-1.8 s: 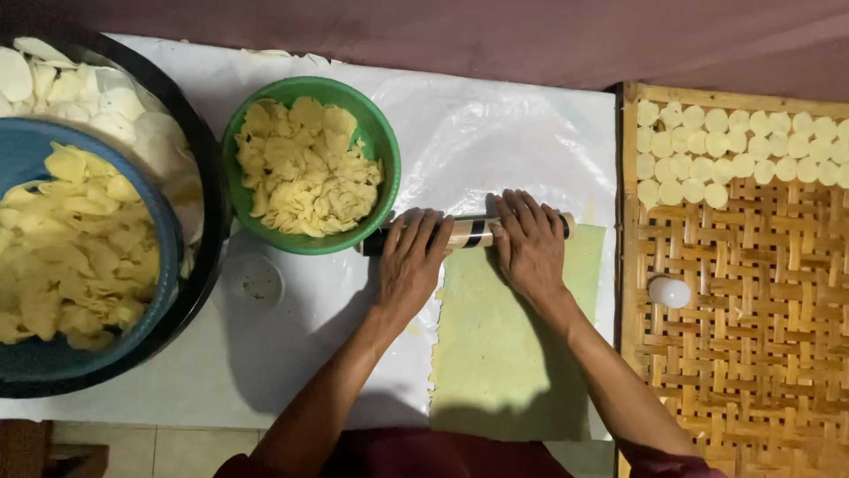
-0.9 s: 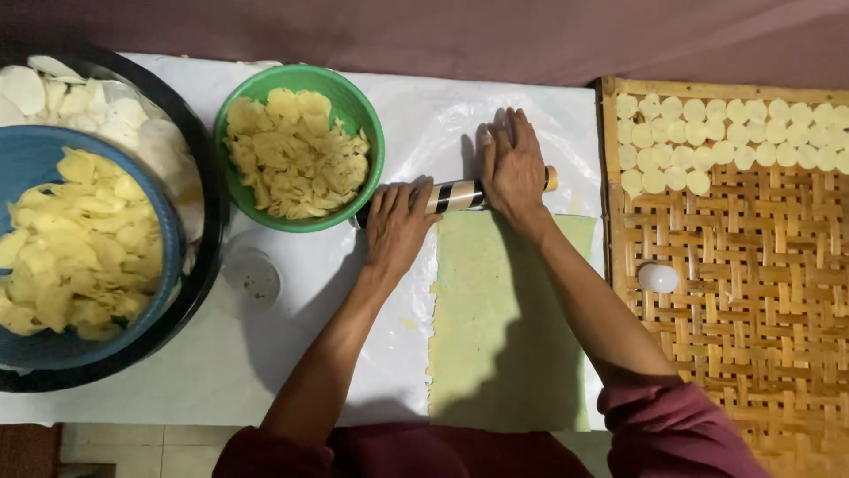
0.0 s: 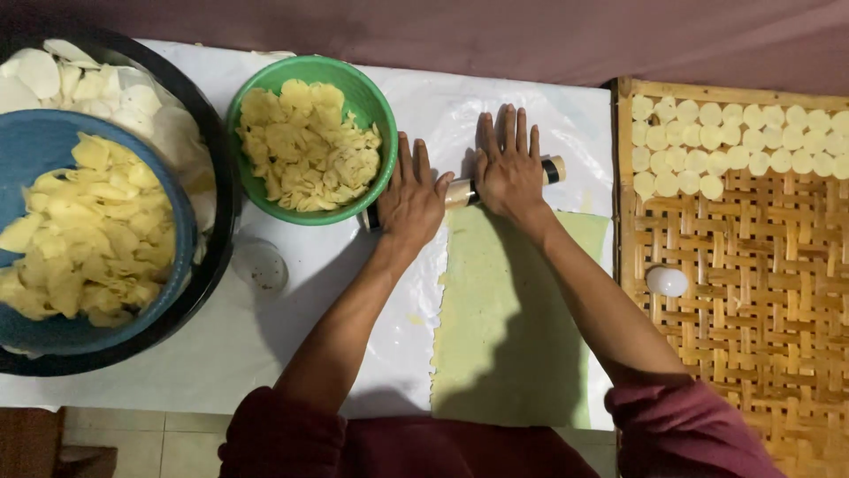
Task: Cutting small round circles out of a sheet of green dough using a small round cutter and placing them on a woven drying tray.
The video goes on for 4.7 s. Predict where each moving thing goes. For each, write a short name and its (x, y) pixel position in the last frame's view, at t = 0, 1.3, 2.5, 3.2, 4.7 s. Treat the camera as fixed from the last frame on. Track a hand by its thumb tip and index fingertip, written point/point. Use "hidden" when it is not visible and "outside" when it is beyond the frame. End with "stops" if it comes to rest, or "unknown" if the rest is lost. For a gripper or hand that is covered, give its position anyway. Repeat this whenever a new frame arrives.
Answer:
black-striped rolling pin: (463, 193) (411, 188) stops
small white round cutter: (666, 281) (666, 281) (533, 255) (457, 215) (488, 210)
left hand: (450, 173)/(419, 143) (414, 314)/(415, 318) (391, 278)/(390, 264) (397, 282)/(400, 272) (440, 209)/(458, 197)
right hand: (477, 153)/(485, 116) (478, 183)/(477, 177) (514, 244)/(545, 222) (448, 216)/(474, 212) (473, 214)/(499, 208)

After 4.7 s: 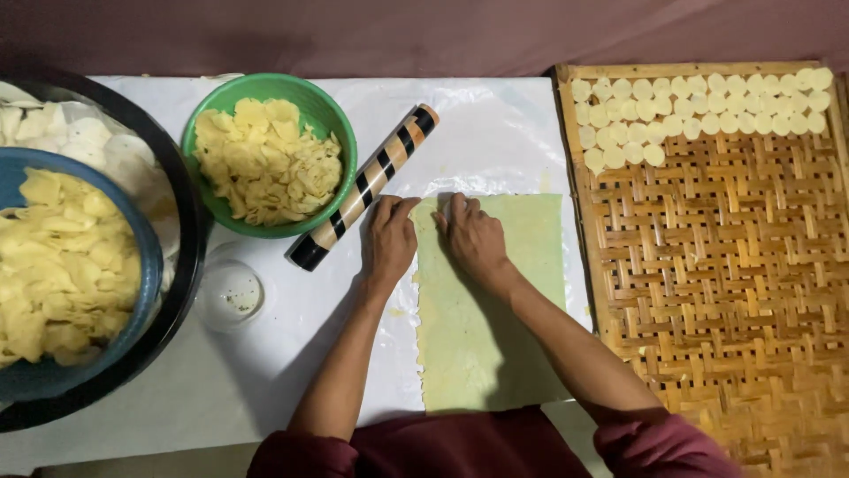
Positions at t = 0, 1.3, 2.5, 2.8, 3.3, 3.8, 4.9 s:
small white round cutter: (446, 208) (472, 204) (502, 199) (529, 205) (523, 200) (530, 198) (544, 202)
right hand: (435, 218)/(459, 209) (462, 212)/(482, 206) (488, 206)/(508, 204) (516, 212)/(530, 198) (507, 204)/(528, 199) (514, 204)/(522, 194) (531, 208)/(547, 199)

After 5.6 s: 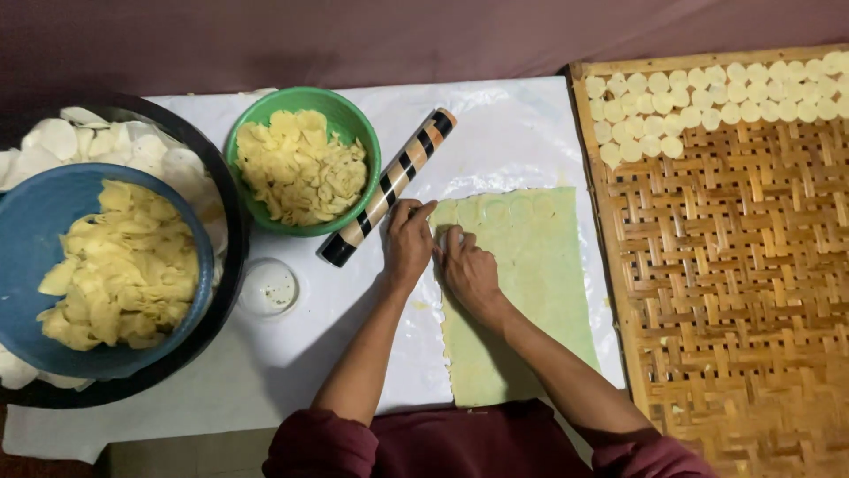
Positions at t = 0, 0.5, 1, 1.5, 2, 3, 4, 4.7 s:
small white round cutter: (447, 239) (445, 239) (473, 237) (466, 233) (485, 239) (491, 229) (516, 227) (544, 226)
right hand: (436, 250)/(458, 235) (434, 252)/(448, 236) (462, 246)/(476, 224) (456, 247)/(474, 232) (475, 249)/(491, 230) (479, 236)/(500, 230) (505, 233)/(521, 227) (533, 230)/(549, 221)

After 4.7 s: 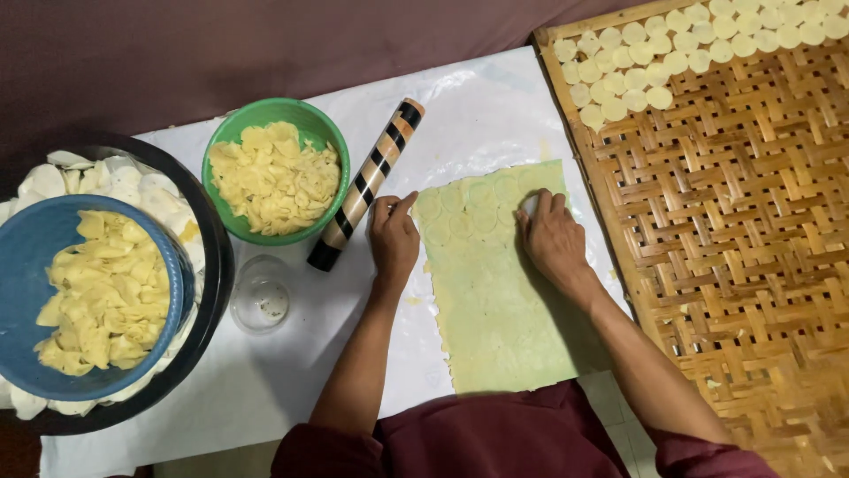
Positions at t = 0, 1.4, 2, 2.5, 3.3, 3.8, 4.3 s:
small white round cutter: (533, 206) (550, 196) (549, 194) (438, 260) (466, 254) (456, 246) (493, 242)
right hand: (521, 212)/(539, 199) (538, 202)/(558, 191) (538, 202)/(555, 189) (425, 270)/(445, 249) (454, 265)/(470, 246) (446, 258)/(460, 246) (484, 250)/(499, 230)

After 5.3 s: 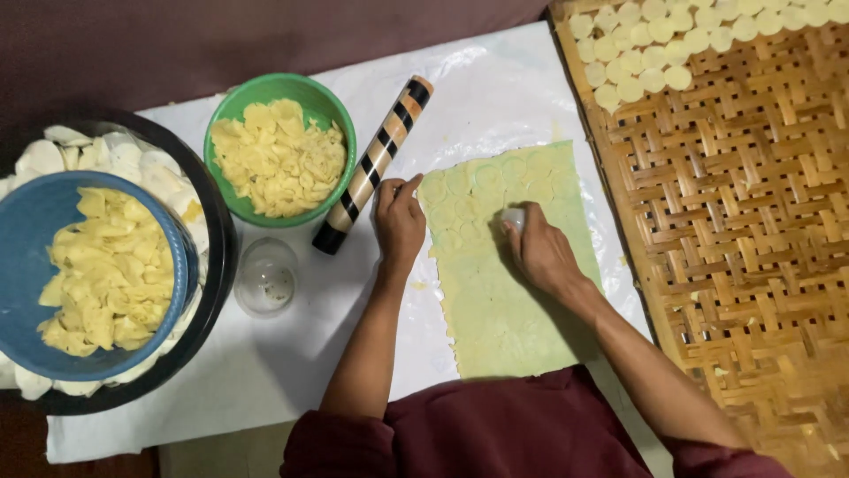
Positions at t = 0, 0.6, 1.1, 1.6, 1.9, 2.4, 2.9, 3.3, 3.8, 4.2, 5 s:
small white round cutter: (513, 219) (521, 212) (520, 212) (553, 217) (548, 212) (548, 215) (574, 208) (571, 208) (448, 266) (441, 264) (467, 255)
right hand: (501, 226)/(516, 215) (508, 218)/(535, 212) (507, 222)/(527, 216) (542, 227)/(558, 207) (534, 218)/(557, 214) (536, 222)/(547, 208) (557, 209)/(582, 207) (556, 215)/(576, 209) (436, 280)/(455, 258) (435, 280)/(452, 258) (456, 262)/(482, 254)

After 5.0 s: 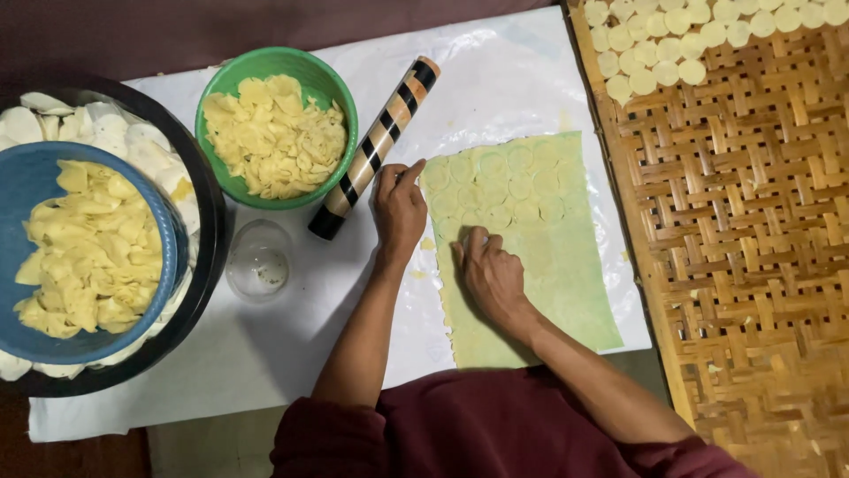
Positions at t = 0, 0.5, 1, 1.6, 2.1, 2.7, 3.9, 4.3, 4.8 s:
small white round cutter: (468, 242) (480, 243) (496, 240) (521, 232) (519, 230) (553, 232) (578, 233) (578, 221) (601, 210)
right hand: (457, 248)/(483, 241) (465, 251)/(482, 238) (484, 244)/(508, 237) (509, 240)/(522, 224) (505, 233)/(530, 231) (542, 240)/(559, 229) (568, 236)/(584, 230) (565, 220)/(587, 223) (585, 209)/(607, 216)

